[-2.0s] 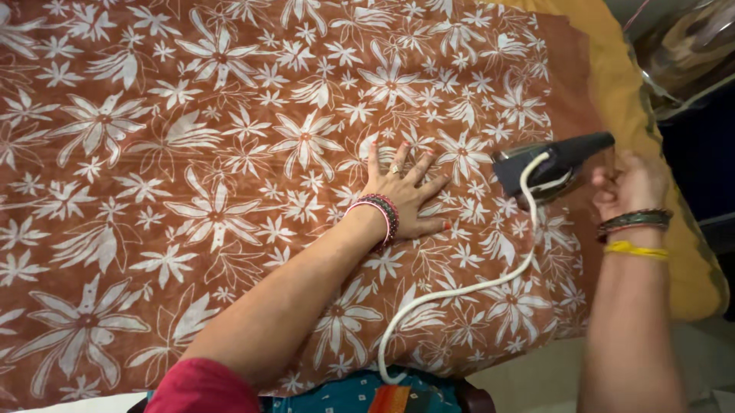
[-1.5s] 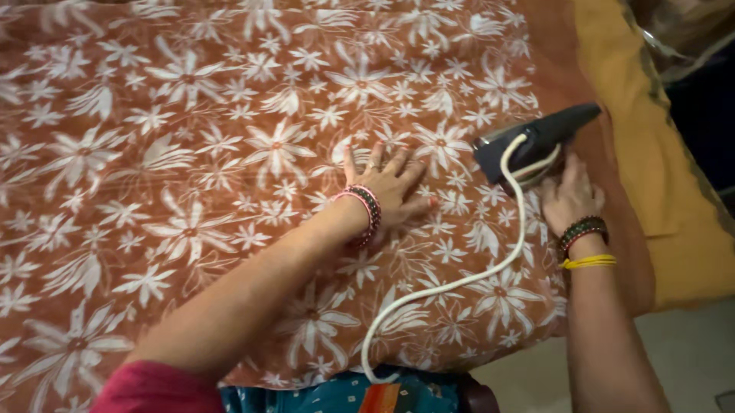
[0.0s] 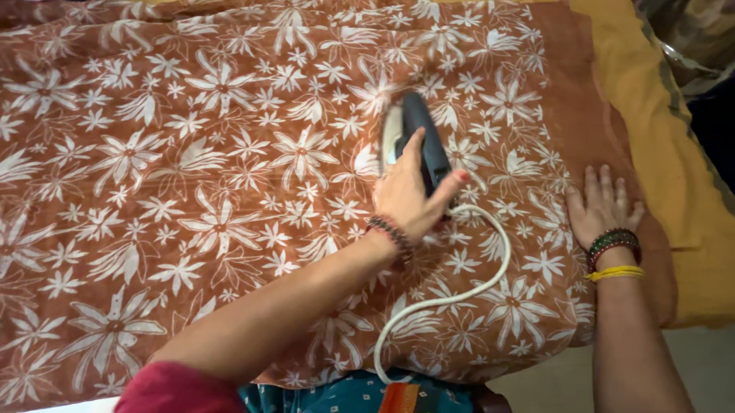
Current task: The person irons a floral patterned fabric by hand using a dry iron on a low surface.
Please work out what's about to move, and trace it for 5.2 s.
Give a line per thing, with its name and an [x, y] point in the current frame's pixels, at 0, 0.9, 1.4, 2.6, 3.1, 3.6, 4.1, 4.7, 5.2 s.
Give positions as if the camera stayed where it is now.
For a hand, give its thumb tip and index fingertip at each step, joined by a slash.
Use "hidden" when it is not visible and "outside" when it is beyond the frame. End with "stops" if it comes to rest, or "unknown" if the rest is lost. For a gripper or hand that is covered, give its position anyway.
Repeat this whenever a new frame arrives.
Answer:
black and chrome dry iron with white cord: [413, 147] [420, 181] [384, 153] [286, 147] [223, 178] [224, 180] [232, 149] [92, 163] [25, 160]
left hand: [471, 181]/[418, 128] [346, 174]/[327, 137] [341, 164]/[315, 126] [269, 192]/[259, 107] [184, 170]/[158, 136] [45, 172]/outside outside [2, 145]/outside [36, 163]/outside
right hand: [569, 192]/[591, 168] [456, 185]/[445, 148] [417, 155]/[416, 124] [411, 164]/[413, 149] [411, 163]/[416, 151] [230, 212]/[232, 157] [245, 166]/[248, 124] [159, 156]/[140, 134] [214, 175]/[208, 160]

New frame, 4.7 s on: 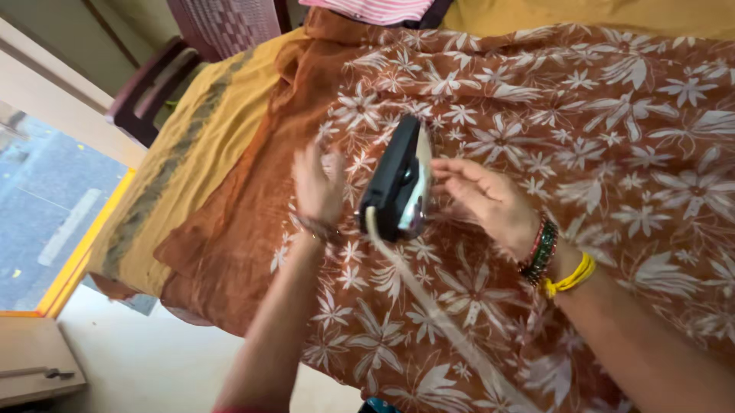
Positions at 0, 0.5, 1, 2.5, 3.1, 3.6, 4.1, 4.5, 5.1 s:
black and chrome dry iron with white cord: [399, 181] [355, 168] [341, 174] [368, 177] [382, 171] [438, 197] [488, 200] [489, 207] [512, 215]
left hand: [340, 151]/[325, 135] [358, 170]/[323, 142] [330, 182]/[314, 150] [332, 190]/[316, 170] [331, 192]/[312, 171] [331, 190]/[311, 169] [330, 186]/[312, 166] [442, 213]/[437, 182] [496, 250]/[490, 218]
right hand: [450, 187]/[436, 162] [469, 203]/[468, 188] [469, 205]/[465, 188] [459, 186]/[466, 176] [374, 214]/[368, 181] [423, 254]/[421, 213] [452, 245]/[471, 196] [580, 280]/[594, 233] [609, 270]/[620, 223]

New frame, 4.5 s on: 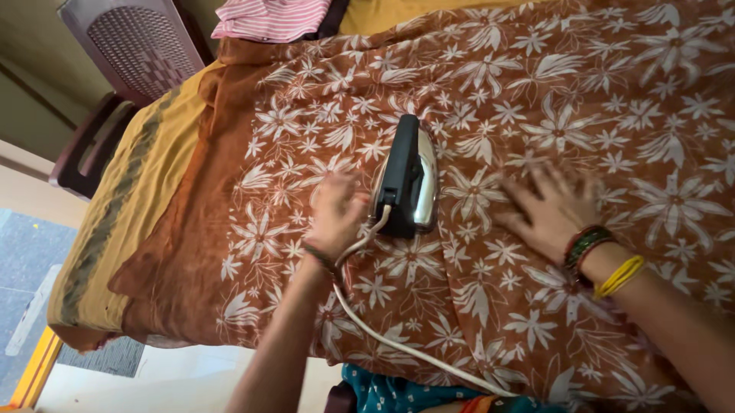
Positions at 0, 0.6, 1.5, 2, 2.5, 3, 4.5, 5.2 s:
black and chrome dry iron with white cord: [405, 178] [424, 179] [490, 182] [491, 175] [559, 170] [659, 151] outside outside
left hand: [365, 193]/[357, 168] [413, 211]/[407, 186] [442, 170]/[433, 166] [438, 180]/[424, 147] [437, 177]/[423, 145] [436, 172]/[420, 142] [650, 196]/[650, 142] [637, 176]/[637, 125]
right hand: [498, 221]/[503, 178] [521, 206]/[521, 164] [543, 186]/[559, 142] [491, 191]/[486, 165] [558, 195]/[579, 144] [636, 161]/[692, 118] outside outside

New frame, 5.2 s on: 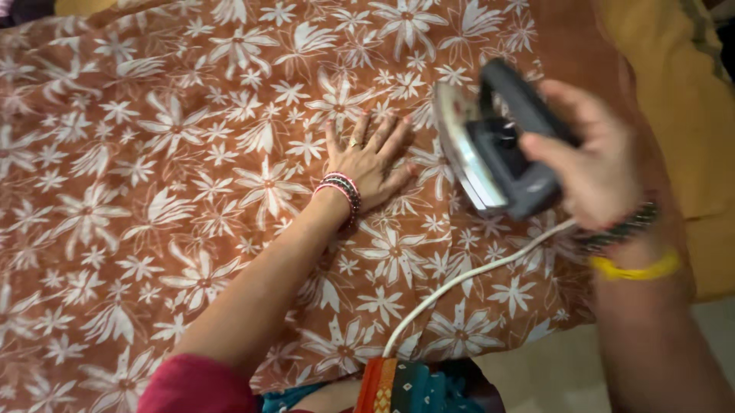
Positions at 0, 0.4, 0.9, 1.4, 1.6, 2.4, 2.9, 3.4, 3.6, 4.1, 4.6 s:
black and chrome dry iron with white cord: [500, 140] [391, 181] [391, 181] [391, 181] [422, 161] [397, 168] [371, 189] [314, 165] [318, 176] [311, 167] [276, 175]
left hand: [410, 168]/[403, 120] [442, 247]/[447, 224] outside [533, 315]/[498, 221] [476, 187]/[403, 112] [385, 155]/[381, 137] [365, 196]/[371, 157] [326, 171]/[296, 153] [274, 186]/[262, 165] [155, 234]/[99, 204] [155, 226]/[105, 201]
right hand: [529, 141]/[547, 87] [527, 111]/[519, 94] [476, 152]/[473, 138] [471, 147]/[467, 134] [472, 150]/[468, 133] [474, 149]/[470, 123] [475, 146]/[470, 122] [473, 144]/[471, 122] [461, 141]/[463, 118] [304, 195]/[334, 140] [294, 181]/[284, 134]

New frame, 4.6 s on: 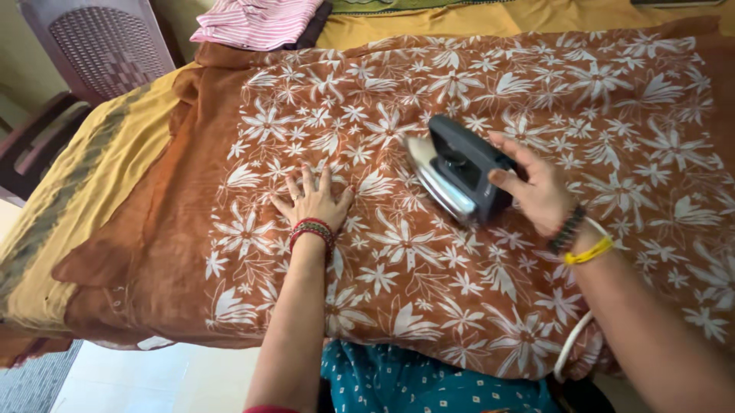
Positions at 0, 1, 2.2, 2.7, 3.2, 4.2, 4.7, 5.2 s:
black and chrome dry iron with white cord: [462, 172] [364, 179] [334, 174] [376, 203] [366, 180] [362, 183] [356, 191] [386, 191]
left hand: [353, 191]/[325, 165] [368, 210]/[346, 162] [320, 176]/[310, 163] [324, 188]/[346, 185] [295, 178]/[290, 173] [279, 185]/[261, 163] [275, 182]/[250, 159] [370, 208]/[348, 180]
right hand: [486, 177]/[487, 140] [443, 195]/[436, 178] [443, 213]/[439, 197] [443, 212]/[440, 195] [449, 213]/[445, 197] [336, 199]/[359, 158] [343, 212]/[347, 185] [489, 224]/[497, 195]

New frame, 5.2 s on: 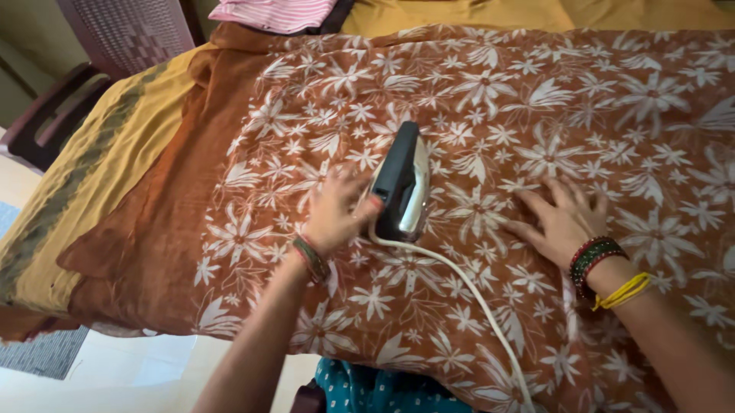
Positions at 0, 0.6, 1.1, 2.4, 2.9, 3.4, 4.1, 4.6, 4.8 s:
black and chrome dry iron with white cord: [400, 184] [438, 165] [465, 178] [642, 178] outside outside [638, 182] [595, 183] [598, 176]
left hand: [381, 201]/[361, 171] [448, 196]/[430, 176] [411, 163]/[416, 154] [421, 176]/[412, 150] [416, 174]/[409, 147] [411, 174]/[405, 147] [410, 171]/[402, 145] [518, 202]/[488, 191] [643, 252]/[589, 185]
right hand: [509, 222]/[520, 191] [519, 213]/[529, 180] [522, 214]/[531, 181] [638, 182]/[657, 148] outside outside [699, 184]/[705, 156] [678, 196]/[685, 190] [677, 196]/[683, 192]

